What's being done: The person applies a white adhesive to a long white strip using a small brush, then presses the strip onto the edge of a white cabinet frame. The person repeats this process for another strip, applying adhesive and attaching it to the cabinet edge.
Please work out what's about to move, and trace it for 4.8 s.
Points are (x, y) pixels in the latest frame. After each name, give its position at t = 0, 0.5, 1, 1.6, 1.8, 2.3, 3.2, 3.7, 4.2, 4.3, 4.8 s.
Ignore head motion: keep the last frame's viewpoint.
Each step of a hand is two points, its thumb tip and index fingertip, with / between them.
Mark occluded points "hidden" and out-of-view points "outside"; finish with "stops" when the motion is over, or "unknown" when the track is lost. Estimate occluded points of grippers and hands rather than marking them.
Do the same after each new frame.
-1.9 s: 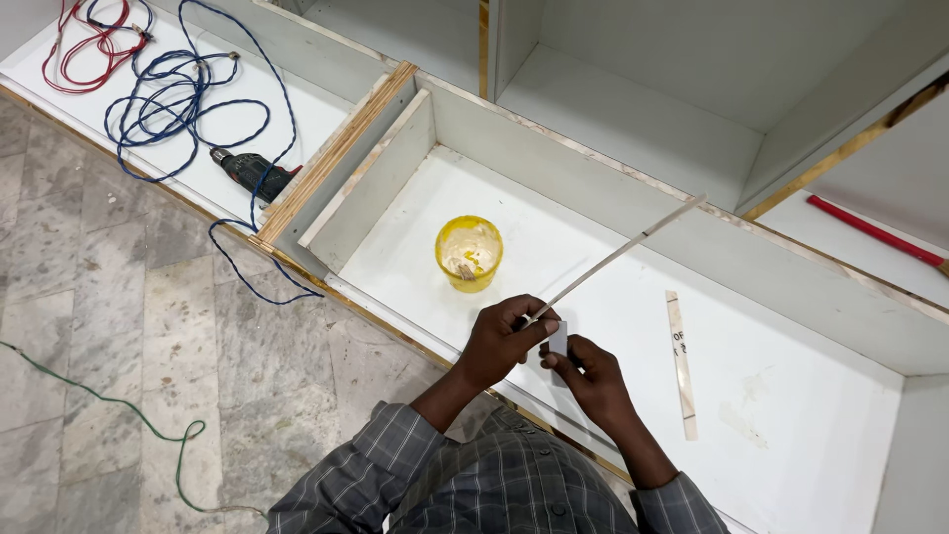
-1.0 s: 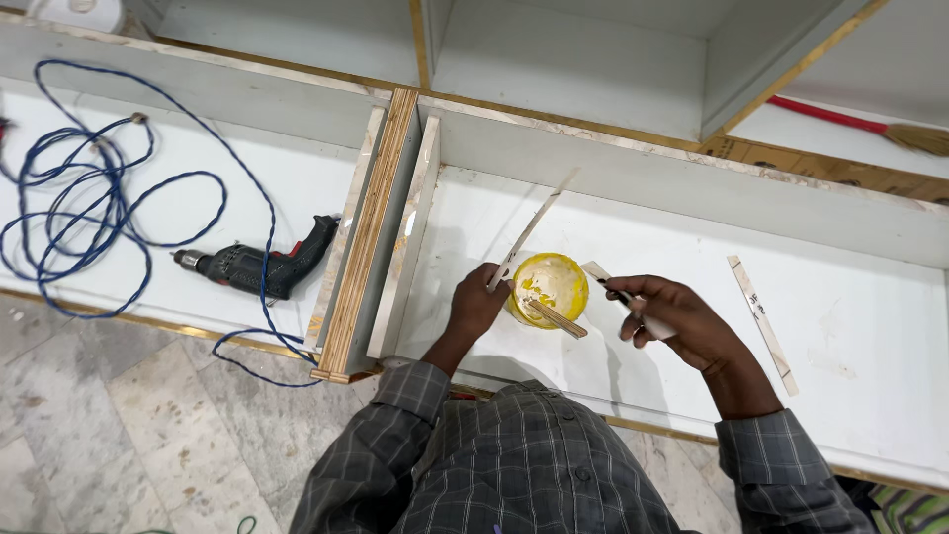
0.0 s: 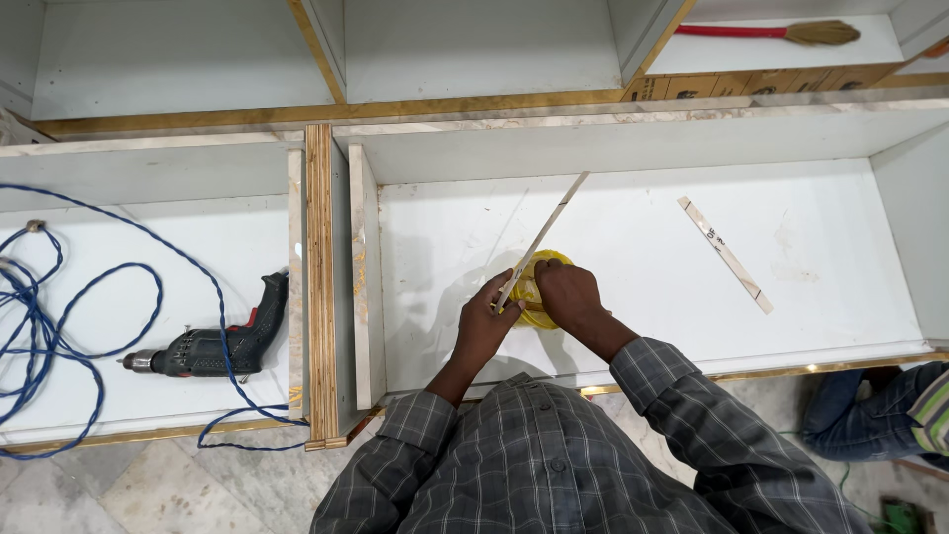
long white laminate strip: (513, 279) (511, 285) (502, 282) (490, 275) (486, 281) (498, 284) (592, 345) (570, 354) (429, 237) (447, 264) (510, 319)
small flat adhesive spreader: (538, 289) (530, 295) (533, 284) (574, 283) (585, 281) (630, 302) (722, 309) (705, 310) (723, 310) (748, 307) (736, 222)
left hand: (522, 304)/(511, 271) (518, 308)/(507, 276) (507, 311)/(495, 280) (490, 293)/(488, 274) (486, 288)/(490, 272) (495, 299)/(498, 277) (587, 360)/(593, 328) (569, 350)/(576, 330) (426, 232)/(429, 223) (431, 266)/(427, 262) (503, 349)/(519, 352)
right hand: (545, 287)/(549, 278) (535, 287)/(536, 282) (543, 274)/(539, 275) (602, 276)/(601, 274) (618, 277)/(618, 276) (657, 312)/(661, 308) (750, 350)/(755, 349) (734, 353)/(733, 336) (716, 343)/(713, 342) (738, 332)/(730, 329) (747, 254)/(729, 249)

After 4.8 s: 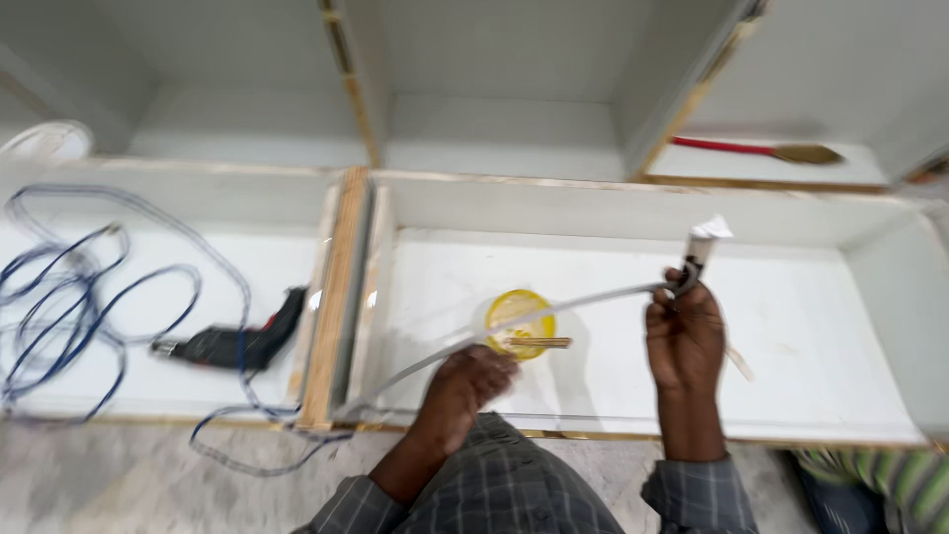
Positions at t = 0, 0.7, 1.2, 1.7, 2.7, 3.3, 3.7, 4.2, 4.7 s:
long white laminate strip: (497, 329) (544, 356) (520, 349) (517, 354) (509, 350) stops
small flat adhesive spreader: (692, 264) (705, 244) (630, 277) (619, 293) (602, 311) (633, 281) (630, 268) (656, 259) (659, 266)
left hand: (488, 353)/(502, 362) (561, 360)/(573, 338) (535, 345)/(557, 293) (540, 340)/(560, 292) (536, 322)/(549, 304) stops
right hand: (703, 291)/(688, 287) (701, 276)/(685, 270) (646, 319)/(645, 314) (628, 328)/(635, 318) (606, 342)/(612, 325) (649, 327)/(652, 304) (651, 314)/(650, 290) (675, 302)/(676, 282) (677, 311)/(678, 289)

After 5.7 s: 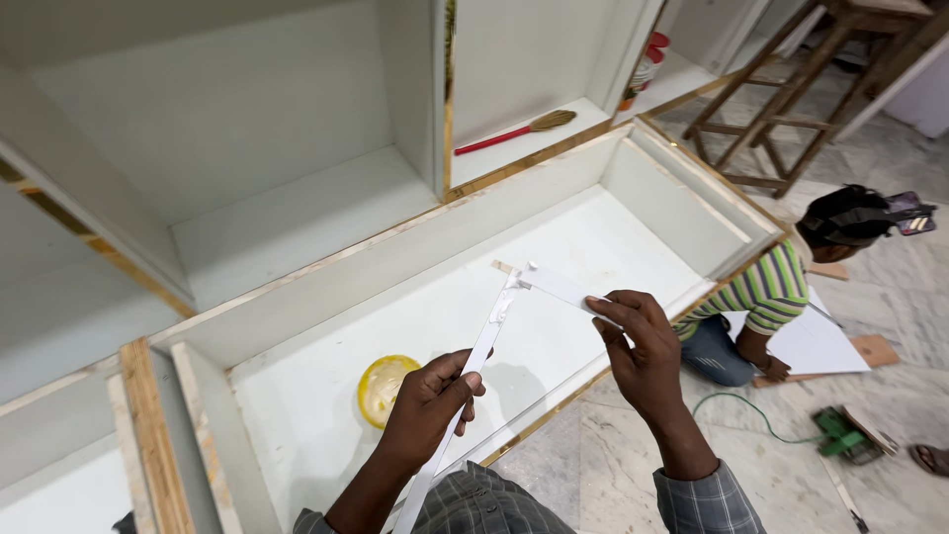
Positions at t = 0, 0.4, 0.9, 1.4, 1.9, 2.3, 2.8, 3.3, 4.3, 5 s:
long white laminate strip: (461, 393) (487, 391) (485, 387) (484, 384) (485, 383) (487, 376) (505, 377) stops
small flat adhesive spreader: (566, 294) (602, 276) (595, 288) (585, 288) (590, 304) (626, 307) (600, 304) (585, 303) (592, 304) (560, 316)
left hand: (475, 378)/(483, 357) (501, 379)/(511, 364) (497, 379)/(507, 361) (497, 377)/(505, 356) (495, 373)/(502, 350) (496, 374)/(506, 345) (514, 373)/(534, 352) (512, 375)/(533, 352) (516, 368)/(528, 345) (519, 364)/(530, 340)
right hand: (597, 323)/(589, 301) (627, 311)/(623, 290) (620, 321)/(615, 300) (612, 324)/(608, 301) (618, 340)/(613, 319) (640, 351)/(629, 322) (598, 335)/(586, 313) (586, 336)/(573, 317) (600, 339)/(596, 307) (558, 355)/(560, 318)

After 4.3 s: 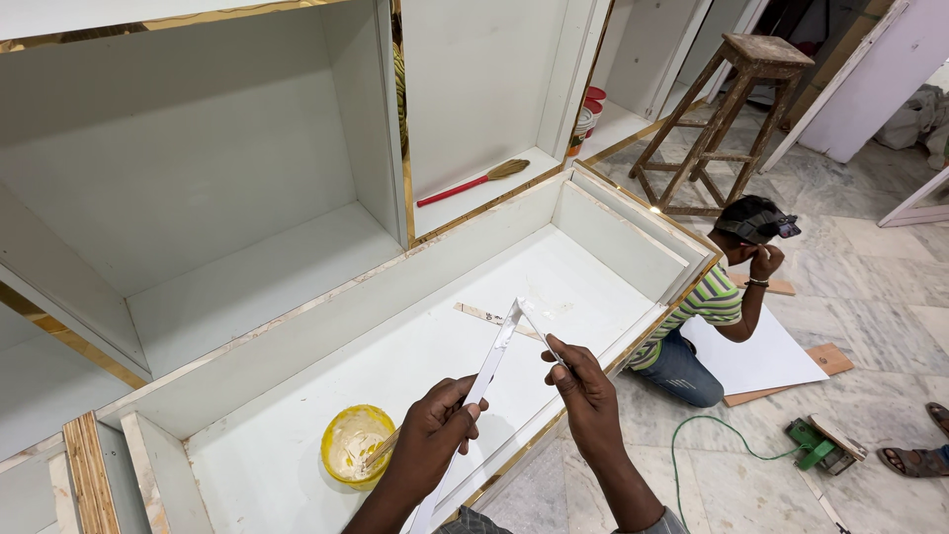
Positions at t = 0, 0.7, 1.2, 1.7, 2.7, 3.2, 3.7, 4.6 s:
long white laminate strip: (466, 412) (468, 416) (461, 413) (427, 398) (439, 401) (439, 413) (451, 408) (562, 430)
small flat adhesive spreader: (543, 337) (515, 351) (515, 372) (510, 359) (511, 344) (501, 351) (532, 375) outside
left hand: (476, 407)/(486, 383) (478, 402)/(488, 378) (474, 395)/(484, 369) (438, 370)/(451, 361) (441, 388)/(457, 373) (446, 393)/(467, 377) (453, 395)/(470, 379) (566, 427)/(575, 427)
right hand: (553, 370)/(547, 339) (515, 390)/(516, 353) (516, 405)/(516, 368) (540, 375)/(522, 378) (531, 375)/(520, 353) (516, 382)/(505, 354) (557, 403)/(543, 374) outside

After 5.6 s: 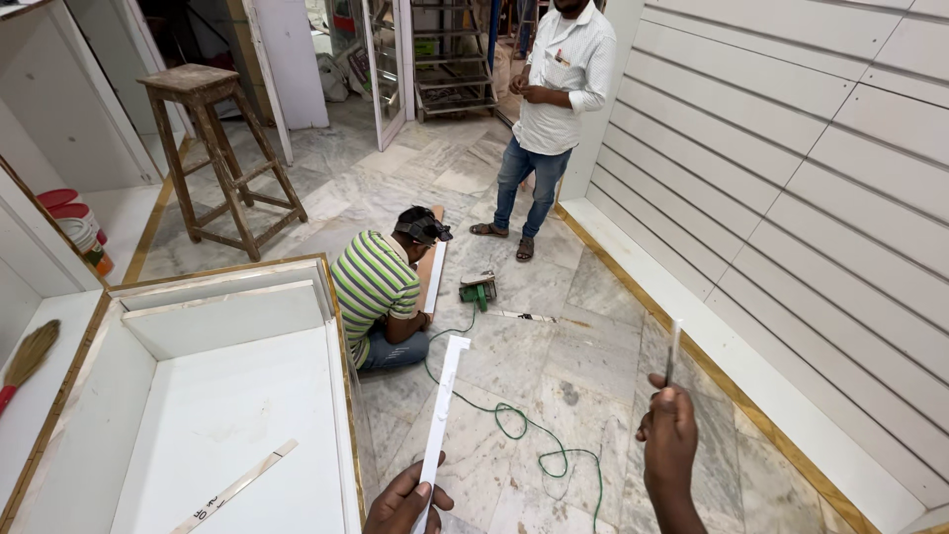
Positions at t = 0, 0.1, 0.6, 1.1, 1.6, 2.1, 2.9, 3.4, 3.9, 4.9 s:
long white laminate strip: (430, 467) (431, 462) (420, 440) (407, 453) (314, 512) outside outside outside outside outside
small flat adhesive spreader: (672, 359) (656, 351) (718, 281) (564, 350) (481, 364) (384, 343) (249, 478) (237, 493) (255, 522) (202, 441)
left hand: (424, 483)/(436, 463) (425, 482)/(438, 462) (419, 449)/(427, 433) (413, 461)/(412, 437) (306, 526)/(324, 500) outside/(293, 518) outside outside outside outside
right hand: (670, 389)/(650, 383) (654, 387)/(639, 380) (705, 316)/(681, 319) (583, 373)/(560, 384) (506, 384)/(494, 397) (406, 366)/(396, 356) (280, 494)/(258, 472) (268, 508)/(243, 489) (282, 529)/(261, 510) (237, 456)/(210, 439)

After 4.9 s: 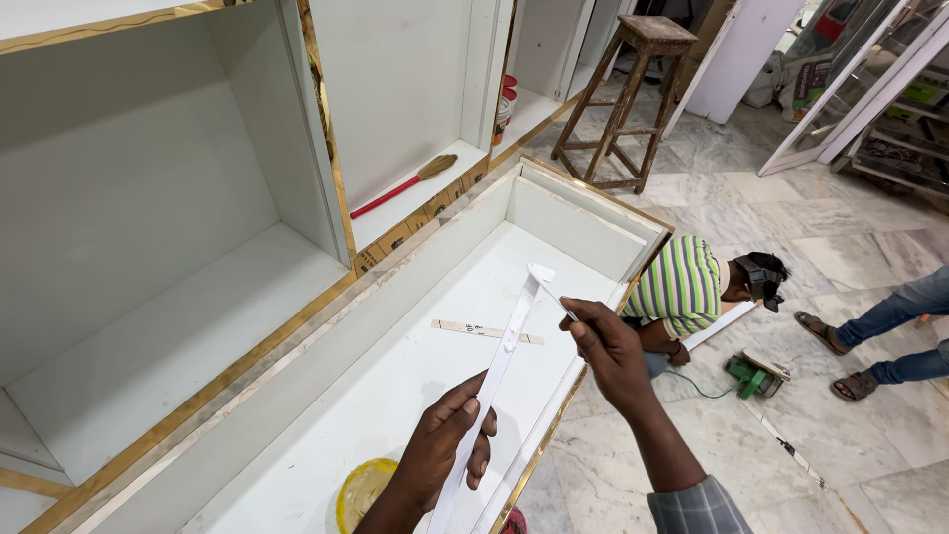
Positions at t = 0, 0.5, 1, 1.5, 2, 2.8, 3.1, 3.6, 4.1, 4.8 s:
long white laminate strip: (483, 403) (478, 393) (466, 384) (477, 387) (464, 382) stops
small flat adhesive spreader: (559, 300) (525, 344) (511, 358) (516, 277) (536, 282) (513, 300) (550, 247) (525, 270) (540, 252) (506, 290)
left hand: (476, 399)/(494, 375) (470, 389)/(487, 365) (462, 363)/(478, 346) (473, 376)/(491, 358) (465, 379)/(472, 344) (469, 379)/(467, 345) (466, 383)/(467, 348) (463, 382)/(467, 350) stops
right hand: (572, 329)/(562, 303) (542, 370)/(527, 348) (538, 381)/(528, 357) (526, 306)/(517, 291) (556, 305)/(549, 284) (543, 308)/(534, 297) (571, 265)/(563, 252) (558, 282)/(547, 273) (556, 279)/(550, 259) (527, 310)/(514, 291)

